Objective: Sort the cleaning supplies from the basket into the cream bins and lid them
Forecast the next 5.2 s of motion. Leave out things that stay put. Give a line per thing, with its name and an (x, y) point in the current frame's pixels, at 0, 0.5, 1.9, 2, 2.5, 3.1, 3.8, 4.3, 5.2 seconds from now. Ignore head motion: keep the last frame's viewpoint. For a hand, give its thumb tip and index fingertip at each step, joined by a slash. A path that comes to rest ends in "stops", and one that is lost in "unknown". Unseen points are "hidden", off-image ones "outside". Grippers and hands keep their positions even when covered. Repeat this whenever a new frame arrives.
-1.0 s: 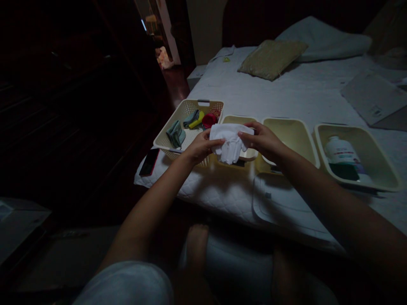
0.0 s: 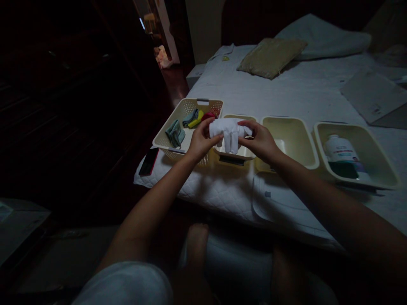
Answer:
white fabric gloves: (229, 133) (232, 136) (230, 142) (229, 141) (227, 143) (228, 144) (225, 140) (224, 139) (233, 136)
left hand: (225, 136)/(216, 120) (224, 136)/(218, 131) (231, 141)/(225, 141) (230, 139)/(224, 140) (226, 138)/(222, 139) (227, 141)/(219, 141) (224, 143)/(221, 140) (226, 133)/(224, 135) (230, 138)/(225, 132)
right hand: (232, 139)/(235, 125) (235, 137)/(240, 131) (234, 141)/(238, 132) (235, 139)/(235, 130) (238, 133)/(230, 132) (233, 141)/(237, 134) (229, 144)/(222, 140) (230, 154)/(220, 148) (233, 133)/(235, 132)

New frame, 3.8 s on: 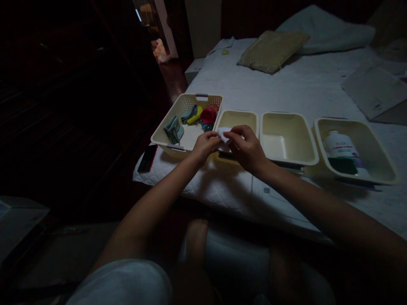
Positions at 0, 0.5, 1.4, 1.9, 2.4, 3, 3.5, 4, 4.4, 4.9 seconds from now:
white fabric gloves: (224, 136) (223, 135) (231, 133) (233, 137) (249, 135) (329, 139) (328, 140) (320, 146) (319, 148) (326, 144)
left hand: (223, 139)/(220, 136) (225, 129)/(224, 131) (230, 134)/(225, 127) (234, 132)/(227, 131) (258, 134)/(249, 129) (343, 139)/(344, 134) (338, 136)/(343, 136) (326, 140)/(319, 143) (329, 140)/(321, 142) (309, 129)/(310, 130)
right hand: (229, 140)/(221, 135) (229, 150)/(219, 144) (232, 128)/(235, 128) (235, 130)/(239, 132) (260, 133)/(259, 129) (356, 137)/(356, 132) (356, 138)/(356, 132) (330, 146)/(333, 145) (335, 143)/(334, 145) (336, 129)/(336, 128)

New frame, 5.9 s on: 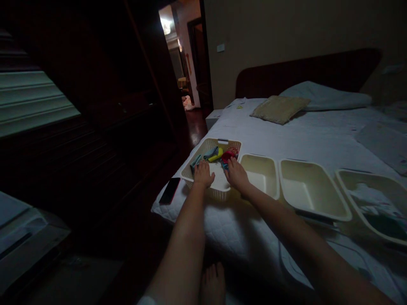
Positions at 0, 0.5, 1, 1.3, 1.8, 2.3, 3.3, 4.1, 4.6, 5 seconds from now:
teal cleaning cloth with loop: (196, 164) (198, 165) (199, 166) (200, 167) (200, 167) (201, 169) (224, 153) (271, 157) (291, 152) (289, 161)
left hand: (213, 173)/(207, 162) (201, 173)/(200, 169) (199, 168)/(200, 168) (200, 167)/(201, 167) (197, 167)/(200, 166) (196, 169)/(199, 168) (200, 146)/(202, 145) (244, 134)/(241, 136) (258, 128)/(252, 135) (259, 130)/(252, 137)
right hand: (226, 171)/(228, 160) (225, 177)/(223, 175) (225, 178)/(223, 176) (225, 178)/(223, 176) (209, 172)/(211, 168) (202, 173)/(202, 174) (238, 132)/(235, 131) (330, 139)/(338, 142) (369, 130)/(375, 132) (368, 132)/(373, 135)

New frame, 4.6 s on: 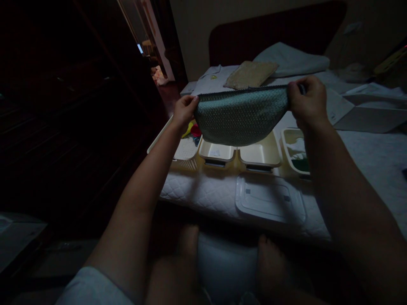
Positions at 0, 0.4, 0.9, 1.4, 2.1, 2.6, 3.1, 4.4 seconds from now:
teal cleaning cloth with loop: (240, 116) (238, 125) (233, 126) (224, 143) (228, 143) (234, 143) (236, 145) (231, 140)
left hand: (201, 93)/(198, 101) (200, 95)/(197, 103) (201, 103)/(201, 108) (236, 107)/(233, 113) (232, 109)/(230, 114) (238, 109)/(238, 112) (240, 107)/(237, 112) (224, 110)/(225, 108)
right hand: (288, 86)/(290, 88) (286, 89)/(288, 91) (266, 98)/(272, 102) (229, 106)/(235, 109) (233, 111)/(232, 113) (235, 113)/(239, 106) (239, 112)/(246, 108) (240, 117)/(244, 101)

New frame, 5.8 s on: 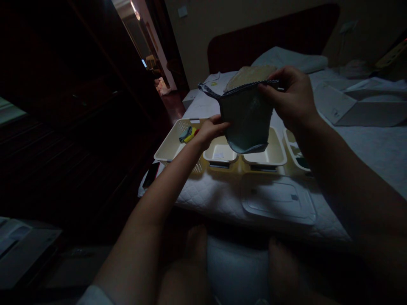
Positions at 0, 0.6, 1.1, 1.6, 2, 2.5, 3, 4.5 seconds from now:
teal cleaning cloth with loop: (246, 117) (238, 138) (244, 142) (230, 127) (228, 129) (229, 128) (229, 129) (244, 136)
left hand: (233, 123)/(232, 119) (238, 118)/(230, 105) (238, 119)/(236, 123) (216, 104)/(215, 111) (208, 106)/(207, 114) (202, 111)/(201, 120) (204, 110)/(202, 119) (217, 116)/(216, 128)
right hand: (257, 89)/(267, 84) (240, 115)/(245, 110) (236, 120)/(238, 115) (248, 141)/(247, 140) (253, 136)/(255, 133) (261, 123)/(261, 121) (261, 130)/(262, 126) (241, 107)/(243, 110)

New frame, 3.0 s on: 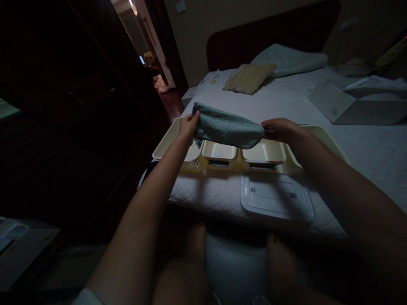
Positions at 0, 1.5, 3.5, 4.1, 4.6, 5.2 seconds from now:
teal cleaning cloth with loop: (228, 127) (243, 134) (232, 124) (230, 126) (235, 120) (235, 122)
left hand: (202, 108)/(200, 117) (215, 113)/(214, 126) (220, 111)/(214, 116) (219, 113)/(215, 113) (225, 129)/(221, 113) (222, 125)/(215, 112)
right hand: (260, 129)/(260, 125) (239, 104)/(241, 108) (242, 112)/(247, 111) (239, 112)/(242, 111) (238, 113)/(238, 115) (240, 120)/(240, 116)

